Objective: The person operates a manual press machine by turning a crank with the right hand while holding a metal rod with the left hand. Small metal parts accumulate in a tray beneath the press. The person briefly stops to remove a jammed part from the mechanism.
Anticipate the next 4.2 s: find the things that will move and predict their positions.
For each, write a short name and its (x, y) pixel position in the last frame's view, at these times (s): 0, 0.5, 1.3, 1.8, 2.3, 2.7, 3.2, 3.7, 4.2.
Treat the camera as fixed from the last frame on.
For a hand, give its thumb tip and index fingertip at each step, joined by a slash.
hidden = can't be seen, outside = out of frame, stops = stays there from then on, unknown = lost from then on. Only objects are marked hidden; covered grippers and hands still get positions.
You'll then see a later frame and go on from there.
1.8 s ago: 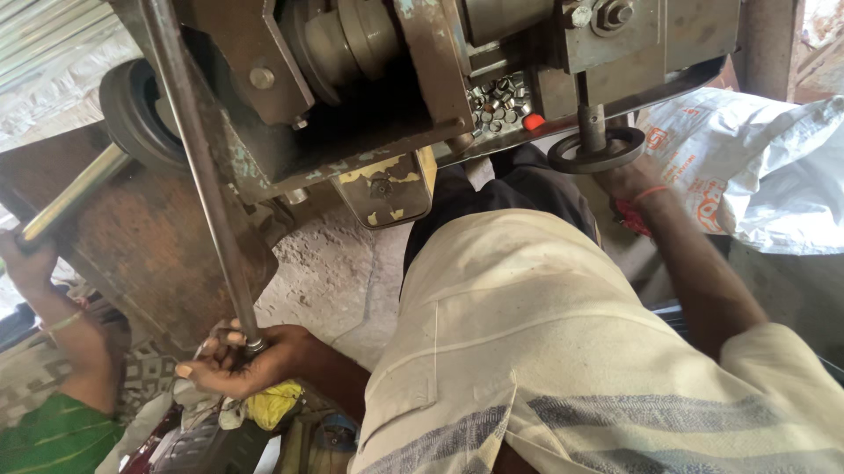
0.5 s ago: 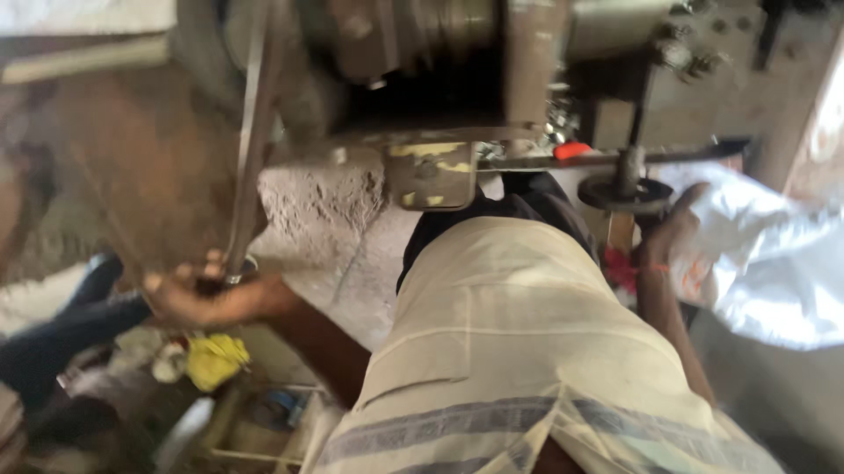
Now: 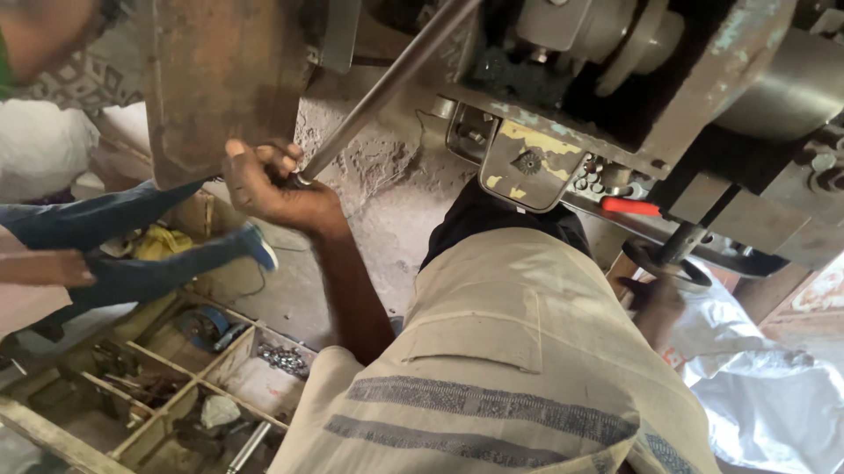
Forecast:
black metal handwheel: (667, 262) (600, 197) (583, 162) (601, 157) stops
long steel lever rod: (385, 87) (244, 139) (172, 167) (191, 166) (192, 165) (194, 168) (189, 167) (189, 166) (195, 172)
left hand: (232, 152)/(263, 167) (179, 261)/(143, 288) (183, 361)/(152, 375) (164, 376)/(191, 356) (163, 376)/(189, 355) (165, 371)/(185, 357) (162, 372)/(183, 351) (155, 371)/(187, 355) (160, 373)/(192, 352)
right hand: (672, 259)/(660, 263) (564, 223)/(570, 204) (577, 174)/(571, 166) (678, 133)/(624, 153) (610, 168)/(591, 186) (623, 182)/(606, 187) (583, 183)/(580, 180) (568, 178)/(563, 189) (682, 123)/(631, 149)

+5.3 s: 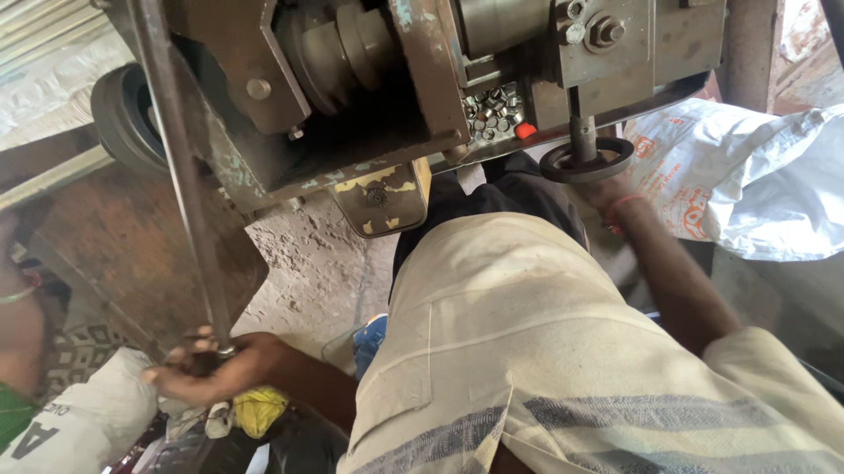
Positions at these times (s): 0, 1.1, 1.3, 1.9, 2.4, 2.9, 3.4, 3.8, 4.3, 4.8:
left hand: (196, 347)/(156, 379) (147, 384)/(164, 351) (153, 381)/(165, 350) (197, 342)/(157, 379) (136, 380)/(172, 360) (141, 379)/(176, 359) (145, 381)/(174, 357) (140, 381)/(169, 358) (182, 353)/(145, 372) (136, 378)/(168, 356)
right hand: (569, 180)/(566, 170) (664, 133)/(624, 174) (598, 166)/(585, 192) (560, 188)/(560, 183) (586, 183)/(577, 184) (649, 146)/(605, 156) (620, 153)/(597, 177) (599, 166)/(593, 168) (574, 179)/(571, 171) (553, 183)/(552, 178)

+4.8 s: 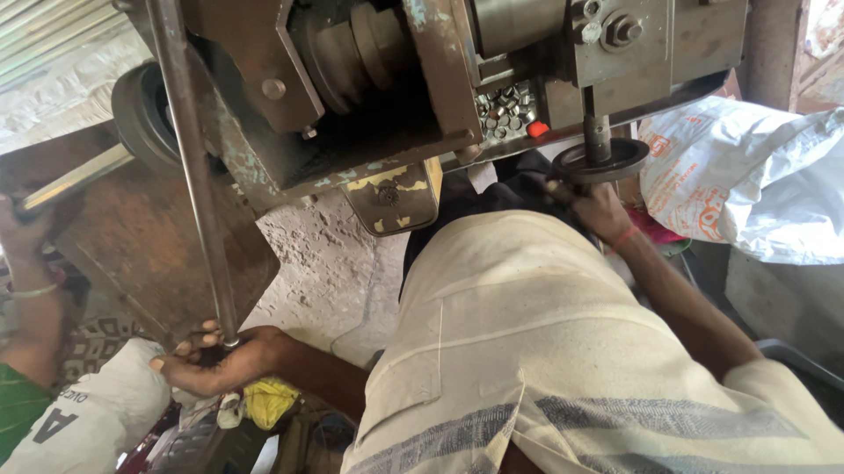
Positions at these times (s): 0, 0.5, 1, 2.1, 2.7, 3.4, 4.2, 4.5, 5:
left hand: (155, 370)/(185, 349) (160, 373)/(190, 350) (161, 375)/(191, 349) (168, 381)/(185, 352) (164, 378)/(195, 352) (183, 364)/(173, 353) (153, 371)/(189, 352) (153, 372)/(187, 354) (161, 375)/(193, 350)
right hand: (568, 181)/(567, 176) (672, 133)/(620, 152) (552, 178)/(560, 178) (599, 172)/(602, 158) (672, 135)/(621, 156) (622, 176)/(613, 178) (615, 167)/(606, 155) (611, 159)/(584, 174) (649, 141)/(661, 130)

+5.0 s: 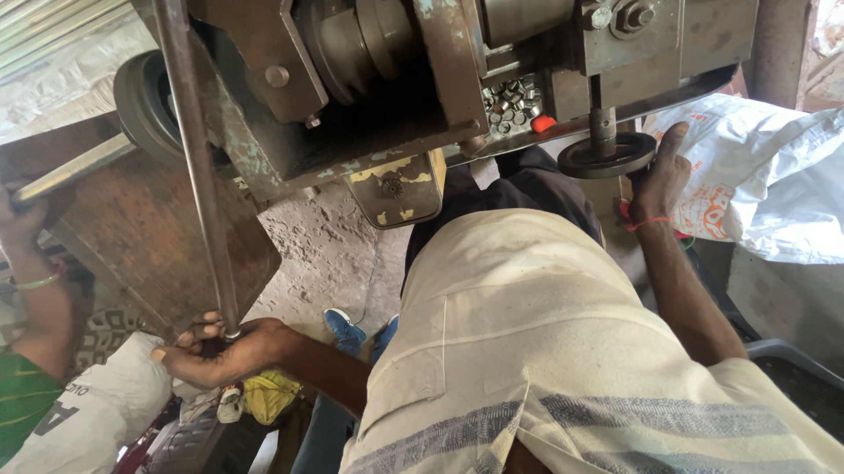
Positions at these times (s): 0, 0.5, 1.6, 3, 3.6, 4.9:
left hand: (160, 363)/(192, 339) (177, 353)/(157, 342) (151, 356)/(181, 340) (194, 330)/(160, 350) (158, 356)/(188, 341) (158, 353)/(185, 335)
right hand: (657, 137)/(668, 127) (605, 165)/(601, 166) (568, 179)/(568, 173) (572, 191)/(567, 187) (618, 166)/(610, 160) (597, 163)/(595, 168)

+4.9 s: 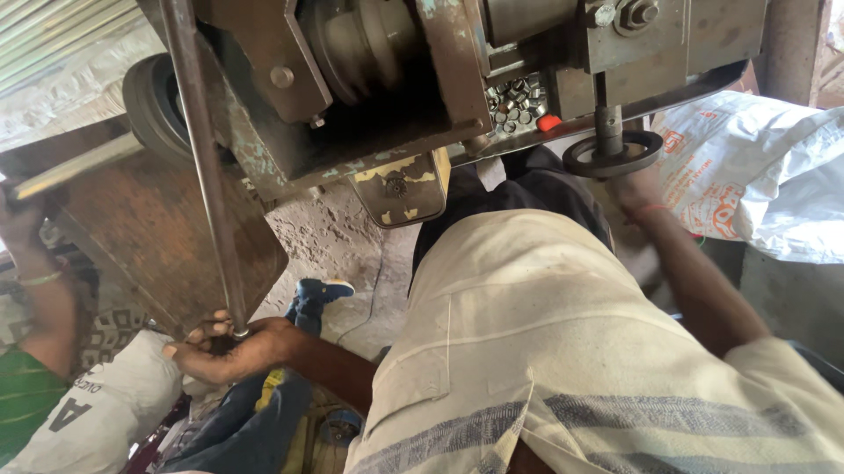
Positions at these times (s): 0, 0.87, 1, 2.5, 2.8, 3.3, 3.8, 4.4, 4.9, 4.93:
left hand: (170, 353)/(196, 336) (167, 357)/(201, 342) (165, 356)/(196, 342) (193, 364)/(181, 339) (169, 359)/(196, 335) (175, 358)/(197, 340) (173, 359)/(199, 335) (180, 361)/(184, 332) (209, 341)/(175, 350) (201, 348)/(183, 345)
right hand: (603, 164)/(601, 169) (614, 172)/(609, 167) (613, 167)/(615, 152) (592, 192)/(586, 185) (583, 177)/(584, 173) (577, 175)/(571, 182) (699, 122)/(648, 155) (636, 158)/(628, 165) (600, 169)/(598, 161) (594, 174)/(592, 168)

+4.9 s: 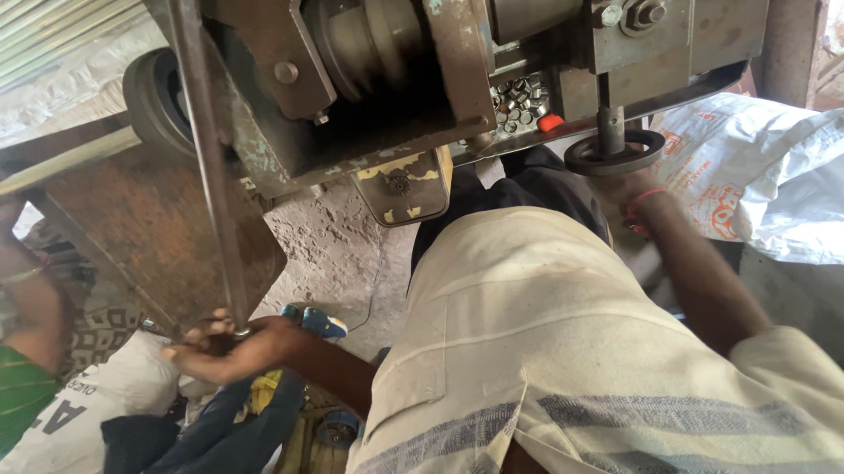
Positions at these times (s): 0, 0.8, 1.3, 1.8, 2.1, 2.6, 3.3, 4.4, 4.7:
left hand: (196, 347)/(177, 344) (171, 361)/(197, 335) (167, 363)/(199, 338) (170, 357)/(187, 333) (226, 324)/(197, 354) (164, 360)/(193, 337) (165, 357)/(194, 332) (206, 326)/(175, 350) (164, 362)/(195, 343)
right hand: (591, 175)/(589, 168) (687, 137)/(638, 157) (669, 145)/(632, 166) (615, 195)/(603, 191) (604, 168)/(599, 160) (616, 167)/(612, 150) (692, 122)/(638, 153) (597, 167)/(597, 160) (615, 168)/(610, 154)

